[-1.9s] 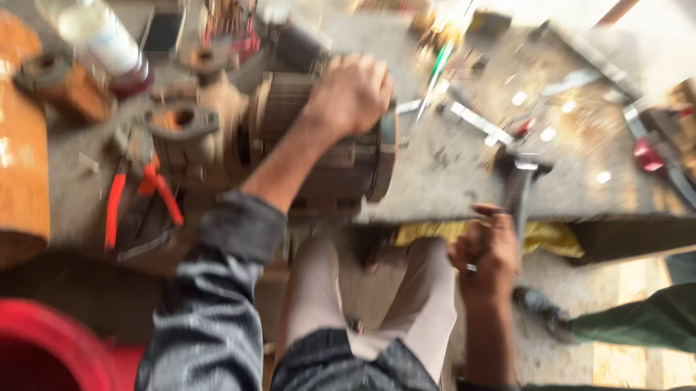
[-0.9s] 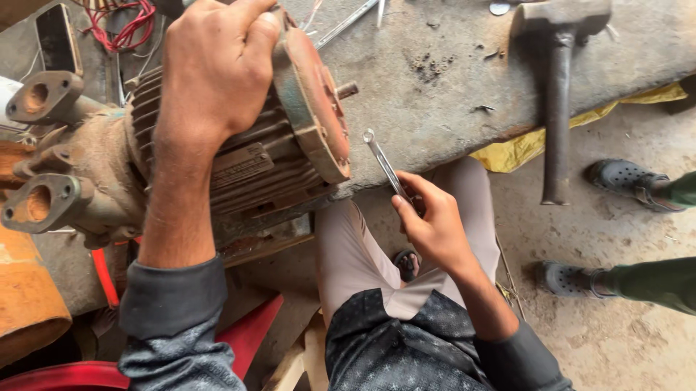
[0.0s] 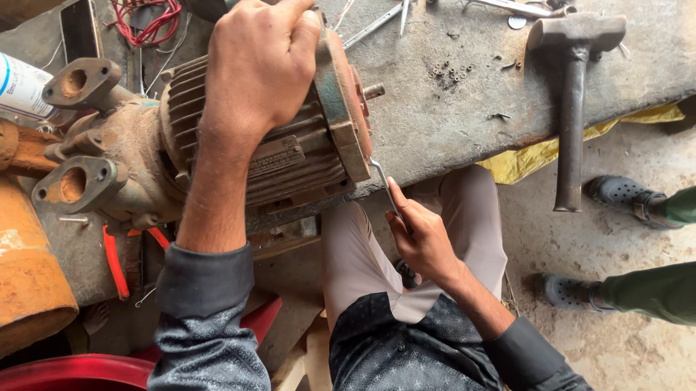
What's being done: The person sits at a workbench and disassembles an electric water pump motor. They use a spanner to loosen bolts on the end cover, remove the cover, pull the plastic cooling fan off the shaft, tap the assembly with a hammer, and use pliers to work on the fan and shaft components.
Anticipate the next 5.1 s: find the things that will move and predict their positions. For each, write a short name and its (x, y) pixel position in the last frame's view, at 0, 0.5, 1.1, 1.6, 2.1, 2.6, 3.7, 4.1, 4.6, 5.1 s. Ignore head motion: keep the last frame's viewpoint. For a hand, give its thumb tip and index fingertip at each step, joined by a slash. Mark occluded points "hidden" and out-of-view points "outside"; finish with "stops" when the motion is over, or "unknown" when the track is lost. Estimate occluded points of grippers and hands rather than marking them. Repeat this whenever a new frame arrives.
electric water pump motor: (212, 136) (190, 138) (196, 130) (187, 139) (188, 140) (186, 140) (186, 142) (186, 128) (191, 128) (229, 99)
silver offset ring spanner: (395, 203) (378, 223) (403, 170) (353, 88) (343, 101) (343, 100) (373, 75) (399, 115) (385, 142) (410, 174)
left hand: (310, 16)/(317, 13) (292, 24)/(297, 14) (299, 38)/(302, 22) (292, 33)/(295, 21) (295, 33)/(295, 28) (296, 36)/(298, 34) (298, 48)/(300, 28) (311, 89)/(319, 53) (318, 100)/(326, 60) (309, 102)/(327, 57)
right hand: (385, 209)/(386, 160) (369, 221)/(366, 183) (400, 190)/(408, 146) (354, 115)/(347, 63) (335, 126)/(337, 70) (338, 127)/(340, 76) (366, 104)/(369, 110) (365, 143)/(371, 133) (373, 156)/(373, 167) (413, 193)/(414, 162)

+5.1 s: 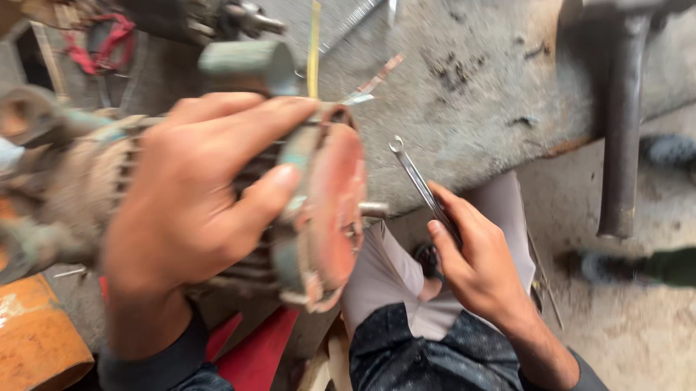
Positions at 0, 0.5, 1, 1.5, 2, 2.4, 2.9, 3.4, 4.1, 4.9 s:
electric water pump motor: (169, 201) (244, 187) (233, 198) (221, 206) (198, 222) (185, 221) (182, 211) (235, 175) (214, 187) (211, 191)
silver offset ring spanner: (430, 201) (401, 208) (372, 211) (377, 231) (418, 202) (474, 142) (491, 91) (496, 141) (433, 160) (393, 135)
left hand: (285, 173)/(300, 103) (288, 188)/(304, 109) (289, 187)/(305, 110) (287, 185)/(304, 112) (290, 185)/(304, 113) (293, 186)/(302, 114) stops
right hand: (436, 225)/(434, 184) (410, 245)/(407, 201) (374, 274)/(376, 213) (382, 276)/(377, 206) (439, 226)/(406, 202) (459, 142)/(461, 138) (471, 97)/(471, 85) (460, 142)/(467, 147) (406, 168)/(418, 163) (371, 149)/(377, 140)

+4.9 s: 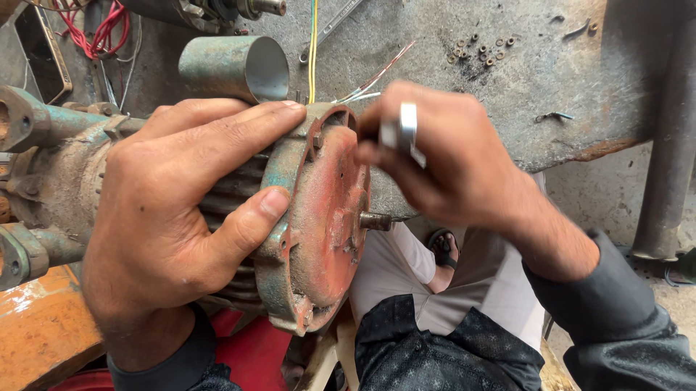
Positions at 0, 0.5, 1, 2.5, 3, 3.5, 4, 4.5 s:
electric water pump motor: (179, 206) (167, 213) (166, 213) (170, 220) (157, 234) (142, 248) (186, 240) (199, 230)
silver offset ring spanner: (394, 133) (418, 77) (399, 136) (382, 171) (362, 205) (367, 77) (400, 96) (353, 96)
left hand: (275, 201)/(283, 110) (274, 196)/(284, 109) (277, 195)/(285, 113) (277, 195)/(287, 116) (281, 187)/(288, 113) (273, 173)/(279, 111) (265, 167)/(281, 110) (273, 170)/(277, 109)
right hand: (368, 148)/(375, 138) outside/(432, 28) (379, 150)/(385, 142) (369, 176)/(367, 161) (349, 202)/(343, 184) (340, 1)/(358, 41) (394, 69)/(395, 78) (326, 118)/(357, 104)

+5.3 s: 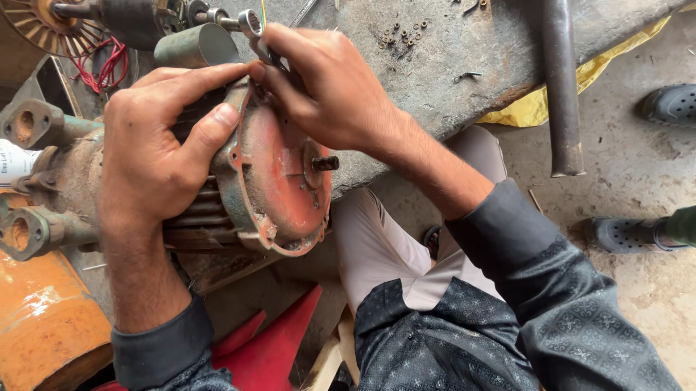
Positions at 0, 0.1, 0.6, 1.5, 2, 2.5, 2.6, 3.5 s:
electric water pump motor: (169, 174) (167, 172) (202, 154) (184, 156) (183, 152) (185, 148) (181, 147) (186, 137)
silver offset ring spanner: (269, 56) (266, 55) (341, 62) (322, 52) (306, 36) (321, 38) (327, 32) (332, 43)
right hand: (252, 68)/(272, 54) (248, 65)/(272, 56) (332, 23)/(347, 44) outside (279, 1)/(299, 9) outside/(307, 19) outside/(316, 18) outside/(332, 16)

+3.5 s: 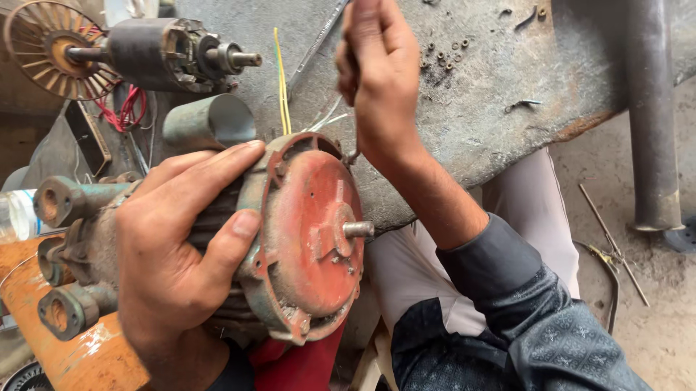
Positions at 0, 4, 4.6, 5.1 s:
electric water pump motor: (201, 239) (203, 225) (192, 231) (192, 223)
silver offset ring spanner: (357, 81) (335, 52) (363, 55) (363, 55)
left hand: (252, 213)/(245, 147) (290, 199)/(249, 137) (290, 217)/(243, 126) (295, 215)/(252, 128)
right hand: (369, 2)/(355, 49) outside outside unknown

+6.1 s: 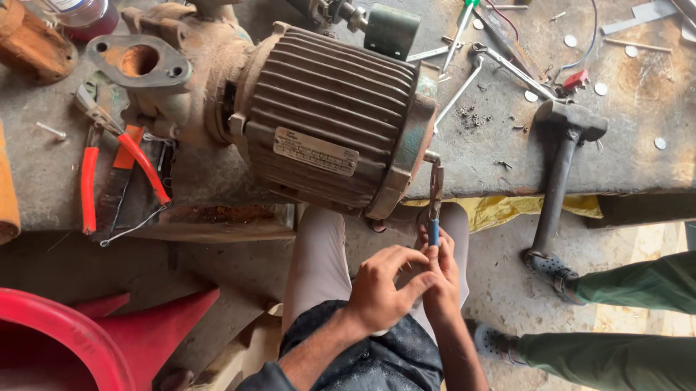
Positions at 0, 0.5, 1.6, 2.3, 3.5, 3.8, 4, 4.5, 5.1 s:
blue-handled pliers: (434, 212) (425, 201) (416, 201) (441, 205) (434, 204) (441, 223) (445, 209) (495, 179) hidden
left hand: (433, 273)/(423, 262) (421, 242)/(413, 200) (383, 229)/(400, 223) (402, 236)/(415, 209) (423, 228)/(436, 222) (437, 229)/(444, 232) (428, 245)/(423, 220) (325, 204)/(301, 180) (268, 210)/(241, 190)
right hand: (433, 234)/(423, 221) (411, 224)/(406, 210) (381, 217)/(403, 197) (415, 232)/(433, 201) (408, 245)/(414, 232) (422, 256)/(416, 238) (426, 246)/(433, 213) (491, 190)/(483, 181) (568, 169)/(585, 164)

